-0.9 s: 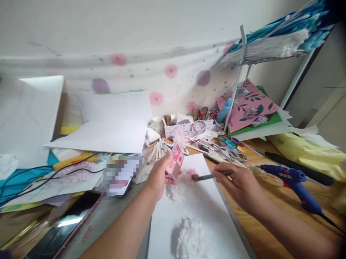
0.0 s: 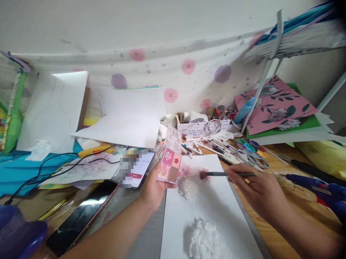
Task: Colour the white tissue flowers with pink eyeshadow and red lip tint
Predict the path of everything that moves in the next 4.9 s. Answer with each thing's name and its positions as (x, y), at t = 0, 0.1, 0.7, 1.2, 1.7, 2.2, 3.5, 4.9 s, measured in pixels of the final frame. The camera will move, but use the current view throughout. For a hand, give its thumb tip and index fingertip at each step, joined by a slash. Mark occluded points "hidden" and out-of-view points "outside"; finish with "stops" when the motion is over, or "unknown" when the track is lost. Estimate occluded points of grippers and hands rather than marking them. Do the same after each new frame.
pink eyeshadow palette: (170, 165) (171, 165) (172, 166) (176, 170) (181, 178) stops
green-handled makeup brush: (227, 174) (233, 177) (224, 175) (243, 171) (233, 192) (227, 200) (229, 206) (229, 201)
left hand: (163, 162)/(172, 161) (163, 162)/(172, 161) (166, 163)/(173, 162) (168, 162)/(183, 165) (176, 167)/(190, 171) (176, 169)/(191, 176) (175, 169)/(190, 175) (177, 170)/(188, 171)
right hand: (234, 172)/(232, 181) (234, 172)/(234, 182) (228, 171)/(226, 179) (250, 173)/(244, 175) (239, 196)/(227, 196) (238, 205)/(225, 207) (235, 205)/(224, 209) (235, 204)/(222, 203)

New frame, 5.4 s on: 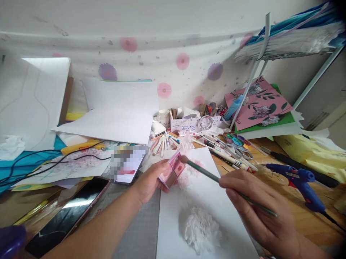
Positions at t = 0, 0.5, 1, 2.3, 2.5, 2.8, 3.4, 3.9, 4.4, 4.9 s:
pink eyeshadow palette: (172, 170) (168, 164) (165, 161) (168, 165) (169, 169) stops
green-handled makeup brush: (225, 184) (204, 177) (193, 165) (231, 163) (215, 172) (218, 173) (215, 176) (210, 180) (208, 182) (207, 190)
left hand: (171, 162)/(180, 162) (165, 158)/(173, 161) (161, 156)/(168, 157) (162, 157)/(174, 156) (165, 160)/(177, 158) (168, 160)/(178, 161) stops
right hand: (226, 189)/(216, 185) (209, 178)/(205, 183) (191, 156)/(199, 171) (243, 156)/(235, 158) (223, 181)/(216, 177) (221, 181)/(213, 178) (220, 184)/(211, 182) (217, 188)/(207, 186) (216, 191)/(205, 187) (214, 196)/(202, 193)

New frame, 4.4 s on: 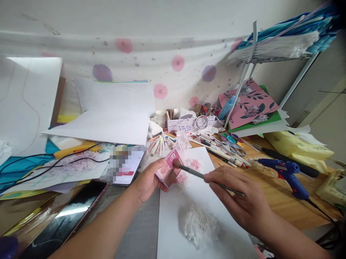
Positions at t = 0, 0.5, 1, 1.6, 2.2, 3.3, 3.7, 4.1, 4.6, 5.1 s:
pink eyeshadow palette: (170, 168) (170, 170) (170, 169) (162, 159) (160, 158) (174, 174) (168, 165) (168, 168) (170, 170) (171, 171)
green-handled makeup brush: (208, 178) (207, 185) (217, 181) (188, 168) (180, 165) (262, 183) (224, 179) (212, 173) (212, 187) (213, 186)
left hand: (167, 160)/(177, 161) (167, 160)/(178, 163) (168, 160)/(178, 162) (160, 156)/(165, 156) (157, 154)/(164, 157) (169, 162)/(187, 163) (165, 159)/(172, 157) (165, 159)/(176, 159) (167, 162)/(179, 164) (166, 161)/(179, 163)
right hand: (215, 187)/(205, 183) (213, 191)/(202, 188) (218, 182)/(211, 184) (189, 159)/(195, 171) (175, 155)/(181, 164) (270, 190)/(259, 180) (230, 177)/(225, 181) (218, 180)/(211, 178) (218, 193)/(210, 191) (218, 193)/(210, 191)

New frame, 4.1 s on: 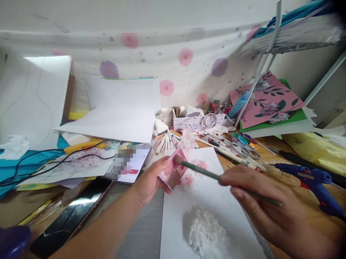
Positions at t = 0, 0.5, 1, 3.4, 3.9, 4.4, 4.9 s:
pink eyeshadow palette: (174, 169) (176, 171) (177, 172) (175, 170) (176, 172) (175, 170) (163, 160)
green-handled makeup brush: (224, 180) (223, 195) (224, 194) (228, 194) (225, 209) (225, 198) (188, 169)
left hand: (170, 160)/(181, 160) (172, 163)/(185, 165) (171, 162)/(184, 164) (172, 162)/(186, 164) (172, 163)/(185, 166) (171, 162)/(182, 163) (163, 154)/(166, 154)
right hand: (231, 188)/(222, 186) (230, 203)/(221, 200) (230, 203)/(221, 200) (236, 203)/(227, 201) (234, 210)/(223, 207) (233, 198)/(226, 199) (189, 157)/(198, 171)

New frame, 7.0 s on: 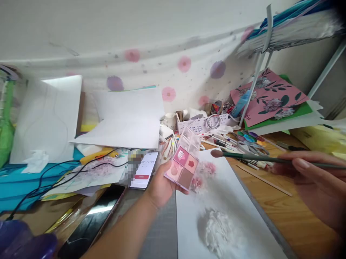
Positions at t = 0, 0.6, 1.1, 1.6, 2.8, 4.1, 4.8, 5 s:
pink eyeshadow palette: (182, 168) (184, 175) (183, 174) (183, 173) (184, 173) (181, 169) (181, 170) (183, 172)
green-handled makeup brush: (278, 160) (230, 181) (235, 184) (233, 181) (236, 175) (230, 201) (237, 180) (231, 186)
left hand: (172, 159)/(185, 155) (178, 163)/(190, 164) (182, 167)/(190, 163) (181, 166)/(186, 161) (180, 164)/(190, 163) (176, 160)/(189, 165) (177, 162)/(188, 161) (178, 165)/(188, 163)
right hand: (299, 161)/(286, 158) (245, 186)/(234, 186) (243, 191)/(232, 190) (243, 187)/(235, 188) (240, 179)/(232, 181) (241, 199)/(231, 198) (247, 190)/(236, 188) (242, 189)/(232, 188)

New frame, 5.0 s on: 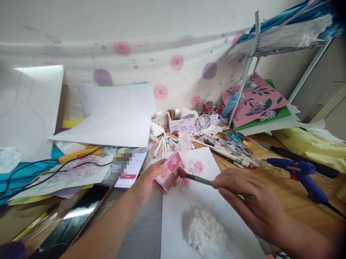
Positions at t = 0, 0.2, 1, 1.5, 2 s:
pink eyeshadow palette: (170, 171) (170, 171) (159, 159) (175, 177) (191, 215)
green-handled makeup brush: (215, 184) (214, 185) (183, 172) (266, 183) hidden
left hand: (166, 164)/(177, 162) (166, 163)/(175, 161) (155, 153)/(165, 156) (168, 164)/(184, 165) (186, 211)/(203, 206)
right hand: (224, 187)/(215, 186) (222, 187)/(214, 188) (184, 159)/(187, 169) (286, 193)/(269, 188) unknown

